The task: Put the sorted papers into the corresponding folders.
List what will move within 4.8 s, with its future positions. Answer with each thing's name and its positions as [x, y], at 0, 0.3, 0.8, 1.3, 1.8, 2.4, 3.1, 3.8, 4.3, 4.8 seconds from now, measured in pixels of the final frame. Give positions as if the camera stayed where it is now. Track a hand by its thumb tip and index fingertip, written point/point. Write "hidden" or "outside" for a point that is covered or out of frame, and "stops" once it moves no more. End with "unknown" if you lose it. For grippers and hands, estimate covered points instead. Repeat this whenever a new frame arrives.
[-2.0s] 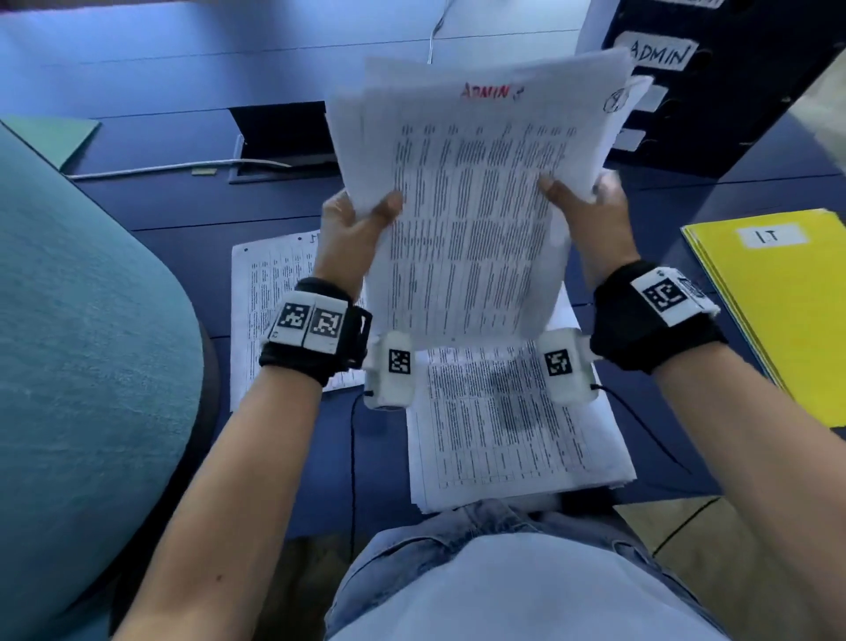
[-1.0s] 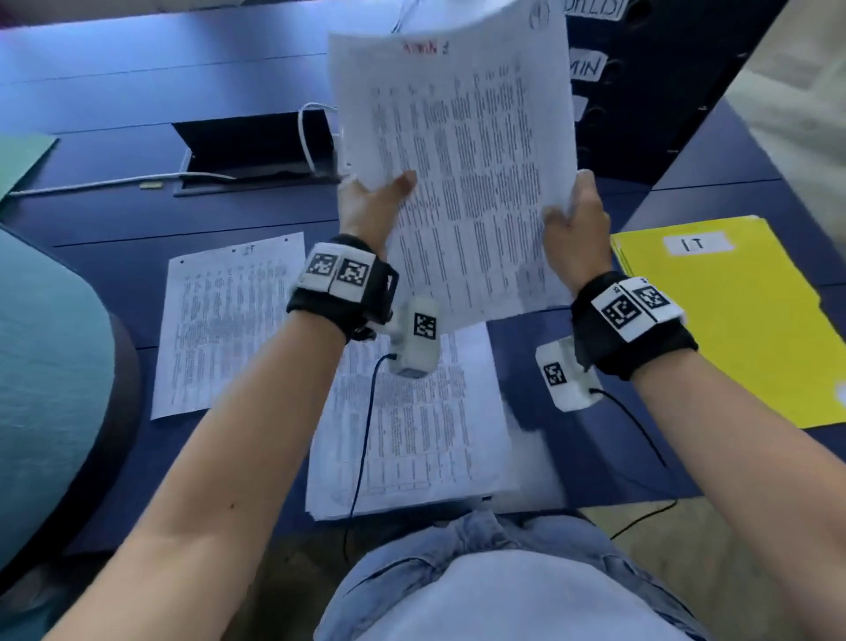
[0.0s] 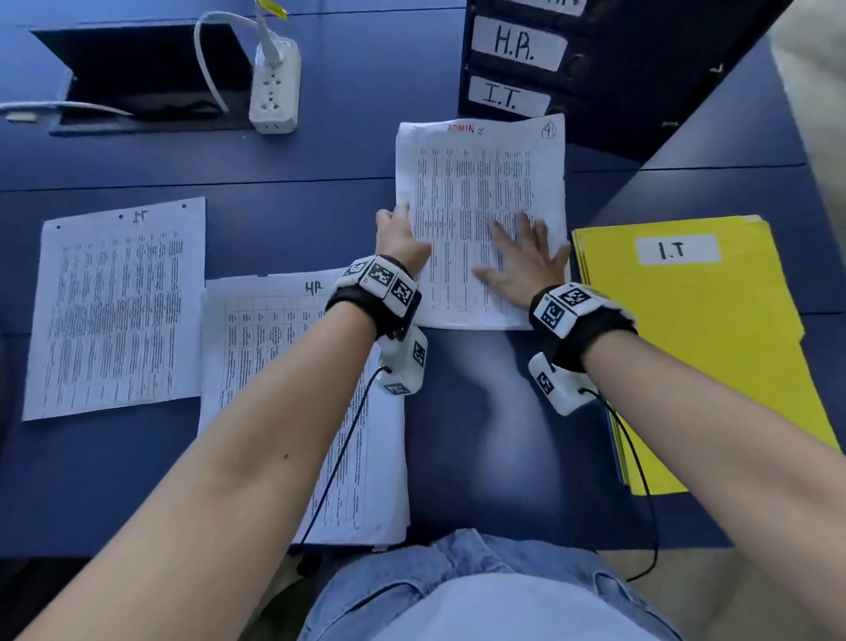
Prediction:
thick paper stack marked HR: [307, 399] [307, 399] [307, 399] [306, 410] [294, 413] [297, 417] [294, 415] [292, 420] [287, 420] [274, 428]
left hand: [414, 243]/[410, 209] [409, 239]/[405, 215] [283, 257]/[294, 245] [282, 346]/[275, 274] [222, 298]/[241, 284] [255, 324]/[260, 290] [246, 299]/[265, 290] [243, 294]/[236, 312] [230, 303]/[219, 321] [225, 289]/[214, 332]
right hand: [476, 267]/[495, 217] [468, 270]/[493, 218] [357, 265]/[363, 223] [311, 368]/[319, 286] [304, 368]/[307, 272] [323, 377]/[317, 355] [307, 359]/[291, 278] [305, 361]/[279, 324] [307, 371]/[274, 319] [299, 358]/[279, 317]

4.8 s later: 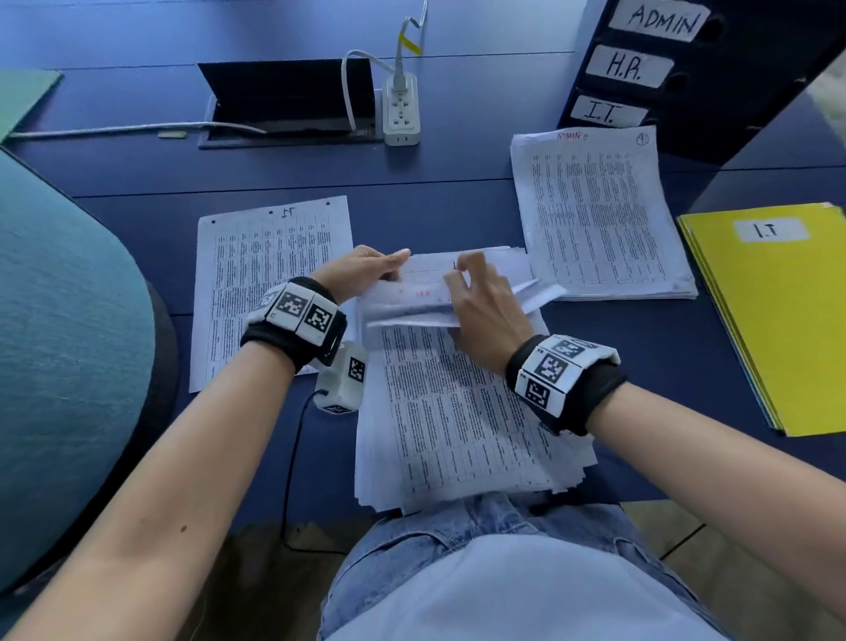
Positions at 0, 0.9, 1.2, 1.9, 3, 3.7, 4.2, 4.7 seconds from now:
left hand: [411, 254]/[401, 292] [393, 265]/[405, 257] [397, 264]/[403, 258] [401, 272]/[396, 285] [393, 267]/[394, 263] [398, 270]/[402, 276] [395, 265]/[399, 263] [408, 286]/[400, 263]
right hand: [471, 318]/[452, 282] [468, 311]/[455, 240] [472, 312]/[453, 252] [481, 317]/[465, 277] [463, 311]/[448, 241] [460, 315]/[439, 266] [468, 344]/[452, 334] [452, 346]/[435, 297]

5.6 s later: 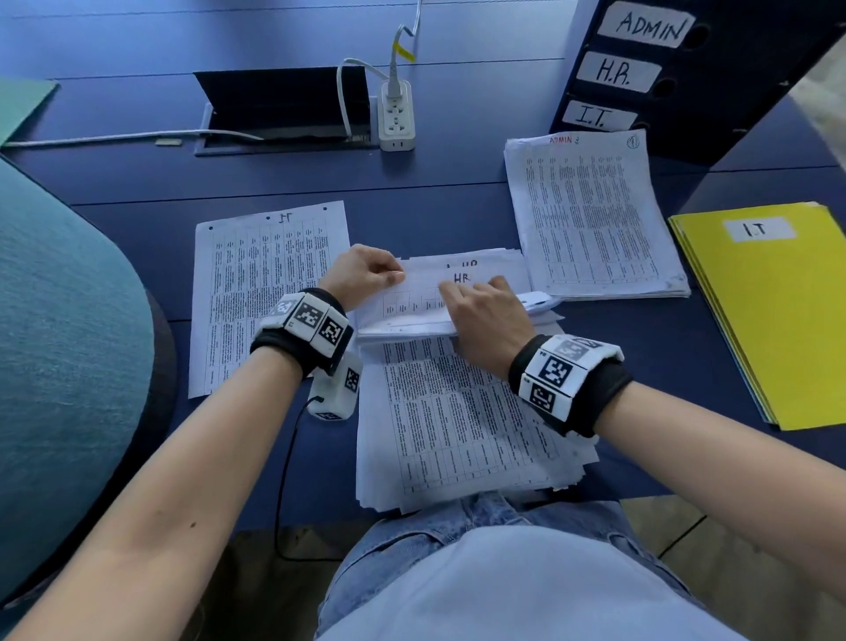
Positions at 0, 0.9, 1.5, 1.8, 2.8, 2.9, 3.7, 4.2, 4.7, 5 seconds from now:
left hand: [402, 275]/[402, 279] [398, 283]/[407, 249] [398, 248]/[403, 259] [397, 265]/[396, 254] [407, 267]/[398, 275] [424, 253]/[399, 279] [389, 255]/[384, 272] [422, 264]/[395, 288] [430, 260]/[378, 280] [415, 274]/[380, 289]
right hand: [469, 320]/[446, 298] [461, 333]/[448, 288] [466, 314]/[455, 262] [459, 325]/[441, 307] [465, 320]/[455, 258] [465, 318]/[454, 267] [452, 304]/[447, 241] [477, 330]/[462, 312] [482, 332]/[458, 273] [476, 308]/[467, 243]

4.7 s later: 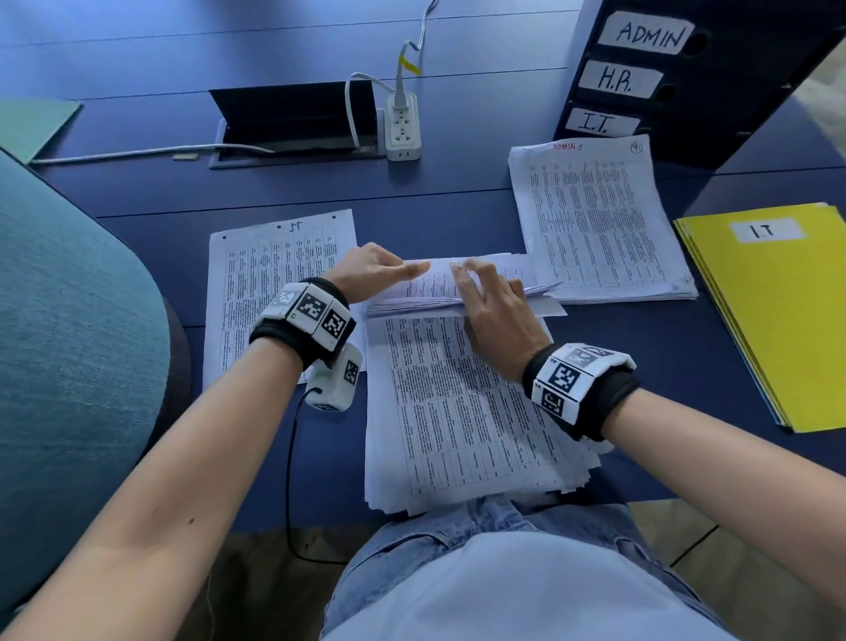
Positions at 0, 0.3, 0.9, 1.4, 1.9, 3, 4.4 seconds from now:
left hand: [436, 264]/[386, 285] [421, 278]/[387, 294] [411, 236]/[413, 286] [397, 275]/[405, 265] [439, 277]/[417, 292] [411, 286]/[411, 259] [419, 268]/[411, 263]
right hand: [488, 335]/[464, 277] [481, 311]/[472, 248] [491, 334]/[481, 292] [476, 341]/[456, 309] [482, 325]/[464, 275] [477, 335]/[457, 305] [486, 355]/[461, 322]

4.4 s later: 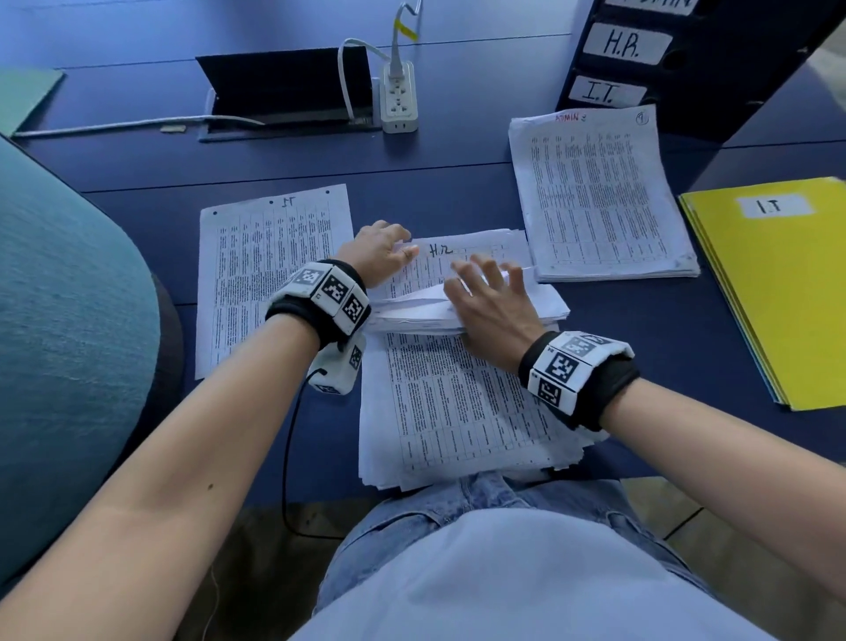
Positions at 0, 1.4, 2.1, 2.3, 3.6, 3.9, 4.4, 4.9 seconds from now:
left hand: [415, 244]/[407, 239] [420, 243]/[413, 240] [437, 236]/[415, 273] [413, 256]/[424, 244] [414, 258]/[404, 238] [404, 255]/[401, 245] [440, 230]/[407, 288] [413, 275]/[403, 256]
right hand: [482, 333]/[458, 299] [465, 332]/[448, 300] [490, 346]/[464, 306] [470, 341]/[458, 314] [468, 337]/[450, 312] [465, 345]/[443, 314] [494, 325]/[474, 275] [474, 344]/[453, 303]

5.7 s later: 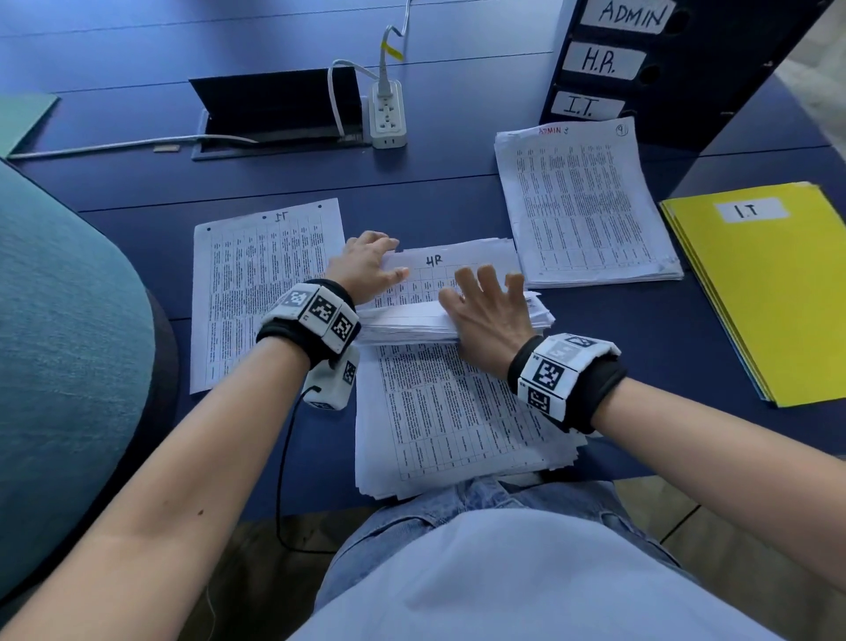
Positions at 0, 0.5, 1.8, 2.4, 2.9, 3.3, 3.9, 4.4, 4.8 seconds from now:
left hand: [406, 267]/[396, 245] [401, 270]/[401, 278] [394, 275]/[380, 280] [419, 284]/[408, 290] [405, 297]/[410, 247] [395, 261]/[393, 269] [424, 223]/[401, 271] [406, 259]/[409, 272] [376, 212]/[408, 271]
right hand: [481, 325]/[448, 297] [474, 304]/[444, 283] [476, 304]/[461, 258] [474, 334]/[464, 312] [472, 351]/[457, 333] [464, 304]/[454, 230] [480, 327]/[462, 297] [474, 342]/[455, 305] [472, 341]/[430, 306]

